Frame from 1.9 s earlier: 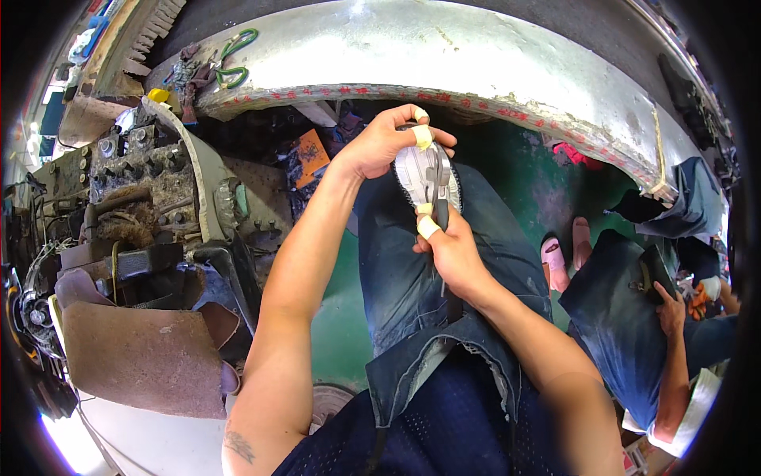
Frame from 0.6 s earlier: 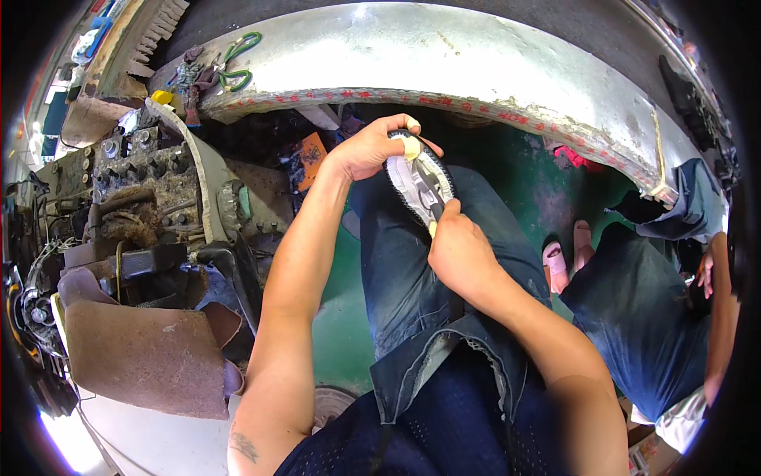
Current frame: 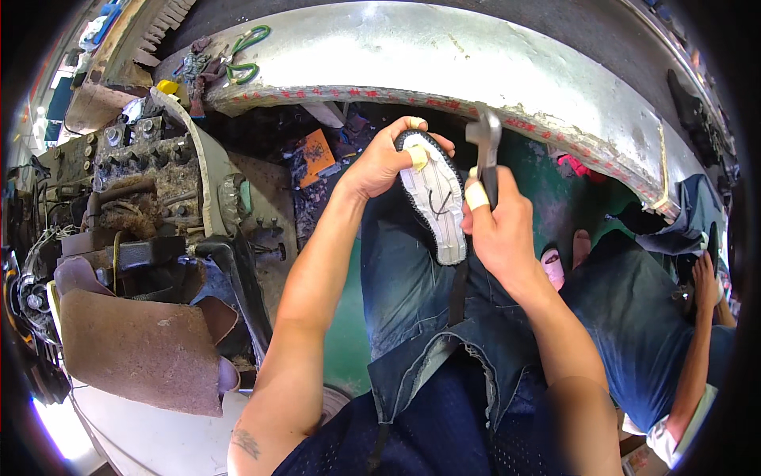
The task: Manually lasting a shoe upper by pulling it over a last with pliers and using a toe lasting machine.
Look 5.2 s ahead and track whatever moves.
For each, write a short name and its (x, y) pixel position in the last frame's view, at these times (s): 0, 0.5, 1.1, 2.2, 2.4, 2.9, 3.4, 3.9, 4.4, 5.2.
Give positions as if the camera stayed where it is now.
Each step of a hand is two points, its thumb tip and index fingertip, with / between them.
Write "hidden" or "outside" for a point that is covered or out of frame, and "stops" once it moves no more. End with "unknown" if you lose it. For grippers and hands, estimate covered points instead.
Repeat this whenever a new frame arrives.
black shoe upper on a last with white insole: (435, 200) (426, 199) (431, 202) (425, 200) stops
metal lasting pliers with hammer head: (487, 173) (452, 172) (483, 188) (438, 207) (439, 208) (436, 211) (436, 211) (430, 213) (438, 200) (446, 175)
left hand: (426, 158)/(427, 131) (388, 119)/(430, 127) (414, 129)/(432, 137) (413, 142)/(430, 142) (418, 144)/(423, 136) (411, 144)/(416, 134) (410, 148)/(410, 137) (404, 148)/(405, 136) (403, 160)/(414, 142) (409, 156)/(410, 133)
right hand: (469, 196)/(474, 193) (461, 194)/(464, 181) (464, 202)/(463, 208) (442, 232)/(452, 223) (438, 225)/(445, 218) (432, 229)/(444, 211) (431, 228)/(438, 220) (427, 231)/(440, 219) (456, 229)/(461, 210) (448, 205)/(454, 187)

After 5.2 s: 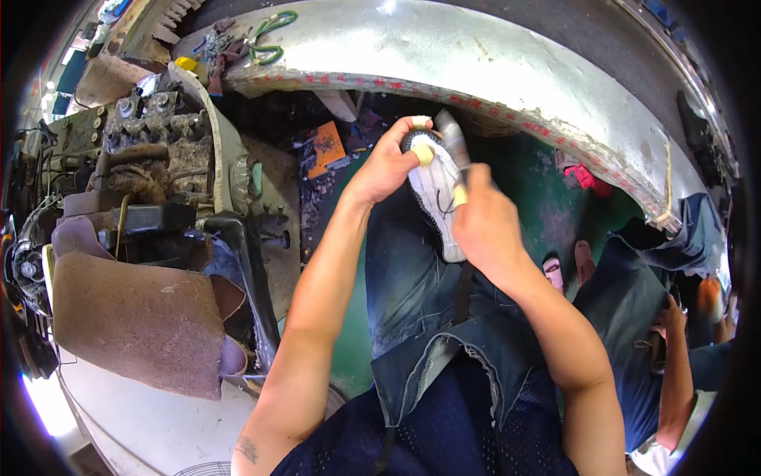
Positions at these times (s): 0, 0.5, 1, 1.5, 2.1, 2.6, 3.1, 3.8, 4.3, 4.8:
black shoe upper on a last with white insole: (436, 195) (436, 193) (444, 194) (446, 199) (443, 193) (450, 192) (460, 200) (480, 221) (497, 223) (475, 223)
metal lasting pliers with hammer head: (463, 169) (452, 178) (468, 170) (484, 142) (514, 135) (555, 102) (524, 185) (561, 237) (554, 245) (546, 258)
left hand: (427, 149)/(428, 127) (426, 147)/(431, 125) (375, 117)/(437, 123) (387, 113)/(437, 125) (379, 115)/(431, 125) (454, 162)/(434, 138) (479, 167)/(455, 135) (513, 194)/(503, 177) (523, 193)/(504, 174) (515, 173)/(490, 185)
right hand: (463, 198)/(470, 182) (457, 201)/(464, 188) (471, 187)/(477, 176) (486, 176)/(489, 161) (499, 155)/(506, 156) (553, 116)/(562, 113) (525, 202)/(524, 184) (562, 242)/(568, 236) (551, 260)/(553, 264) (543, 266)/(552, 264)

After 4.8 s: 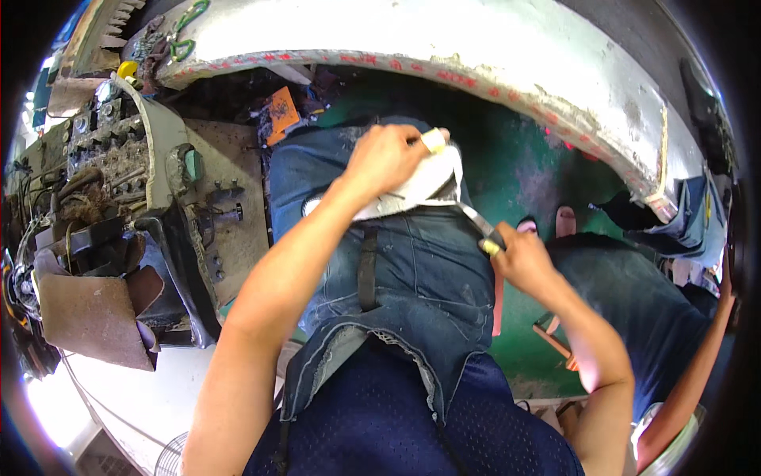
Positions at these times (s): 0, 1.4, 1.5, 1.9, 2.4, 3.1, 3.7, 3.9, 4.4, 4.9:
black shoe upper on a last with white insole: (392, 193) (397, 185) (388, 186) (367, 181) (369, 167) (385, 175) (395, 175) stops
metal lasting pliers with hammer head: (490, 234) (464, 201) (452, 197) (434, 173) (409, 148) (419, 147) (456, 162) (457, 162) (431, 143) (471, 147)
left hand: (440, 133)/(416, 147) (415, 166)/(400, 110) (405, 170)/(390, 109) (387, 165)/(371, 110) (375, 150)/(359, 105) (405, 154)/(380, 98) (421, 156)/(415, 108) (422, 159)/(414, 111) (421, 149)/(404, 110) (415, 171)/(393, 119)
right hand: (484, 244)/(498, 241) (448, 215)/(442, 215) (437, 209)/(435, 207) (426, 189)/(438, 182) (393, 165)/(393, 170) (401, 154)/(395, 169) (468, 184)/(471, 145) (467, 179)/(467, 148) (417, 142)/(412, 158) (479, 168)/(473, 134)

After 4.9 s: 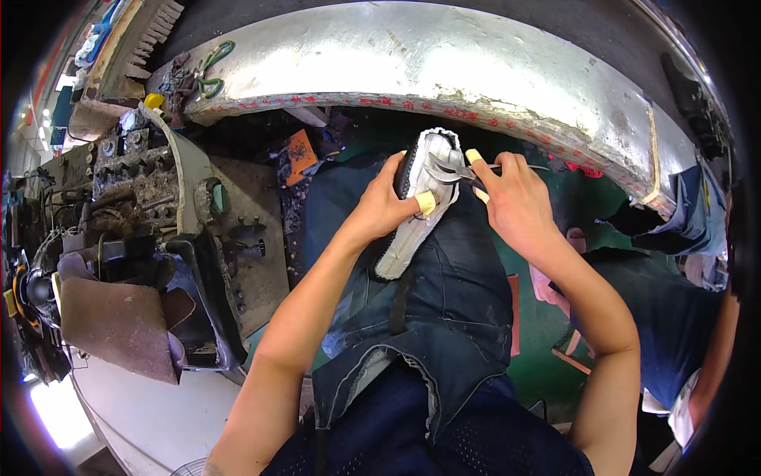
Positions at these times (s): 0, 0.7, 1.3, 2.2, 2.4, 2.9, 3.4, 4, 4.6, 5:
black shoe upper on a last with white insole: (416, 207) (429, 232) (423, 209) (428, 202) (427, 190) (390, 204) (375, 206) (384, 205) stops
metal lasting pliers with hammer head: (478, 174) (459, 127) (489, 180) (510, 173) (506, 165) (432, 149) (416, 258) (414, 252) (409, 246) (415, 245)
left hand: (430, 200)/(408, 155) (462, 211)/(457, 171) (444, 202)/(426, 161) (446, 172)/(433, 150) (434, 151)/(429, 138) (374, 162)/(377, 140) (365, 162)/(366, 146) (376, 162)/(375, 147) stops
right hand: (487, 192)/(479, 162) (451, 124)/(446, 137) (507, 200)/(494, 170) (492, 180)/(493, 173) (479, 165)/(484, 168) (408, 163)/(416, 161) (406, 265)/(402, 260) (403, 264)/(402, 259) (403, 260)/(407, 247) (405, 258)/(406, 250)

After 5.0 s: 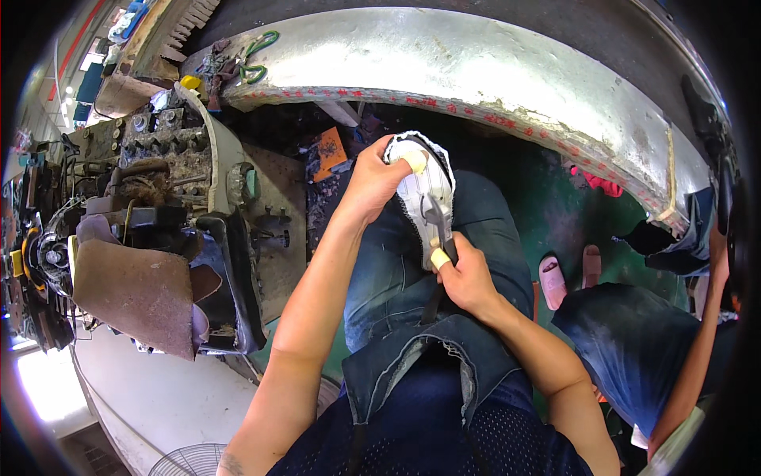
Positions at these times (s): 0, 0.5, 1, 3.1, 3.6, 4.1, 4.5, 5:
black shoe upper on a last with white insole: (426, 198) (428, 198) (425, 205) (425, 218) (432, 204) (433, 204) (436, 195) (448, 226)
metal lasting pliers with hammer head: (447, 243) (473, 208) (456, 170) (452, 188) (463, 175) (470, 179) (500, 200) (517, 195)
left hand: (419, 158)/(418, 145) (417, 162)/(418, 142) (419, 164)/(416, 147) (422, 192)/(412, 168) (427, 164)/(429, 153) (427, 163)/(431, 152) (440, 170)/(428, 140) (459, 218)/(454, 163)
right hand: (437, 254)/(437, 247) (451, 215)/(460, 210) (427, 186)/(446, 168) (430, 205)/(447, 198) (437, 175)/(450, 185) (451, 177)/(456, 184) (490, 209)/(484, 200) (530, 213)/(519, 186)

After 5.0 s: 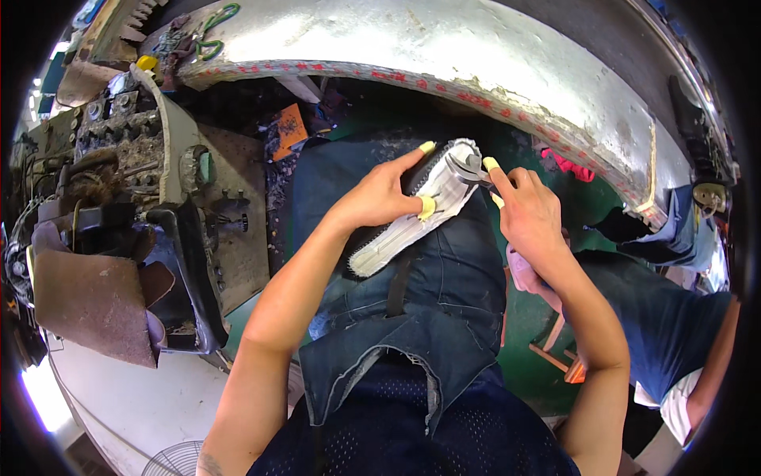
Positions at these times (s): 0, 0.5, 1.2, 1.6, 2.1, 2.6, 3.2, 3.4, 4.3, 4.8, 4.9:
black shoe upper on a last with white insole: (415, 211) (422, 216) (420, 209) (419, 211) (424, 211) (421, 212) (425, 213) (422, 223) (429, 213) stops
metal lasting pliers with hammer head: (491, 180) (496, 190) (516, 143) (518, 144) (511, 127) (522, 136) (514, 131) (456, 86) (500, 191) (491, 187) (495, 127)
left hand: (427, 202)/(423, 143) (436, 205)/(432, 156) (449, 197)/(437, 166) (446, 196)/(432, 163) (450, 202)/(434, 162) (448, 201)/(432, 163) (449, 204)/(432, 165) (453, 210)/(440, 174) (449, 208)/(435, 163) (452, 208)/(441, 163) (455, 207)/(443, 165)
right hand: (504, 199)/(494, 171) (508, 206)/(496, 184) (506, 152)/(500, 151) (534, 117)/(514, 143) (517, 102)/(502, 126) (525, 106)/(510, 134) (515, 99)/(499, 124) (469, 63)/(456, 87) (520, 204)/(509, 178) (490, 189)/(492, 183) (485, 151)/(488, 143)

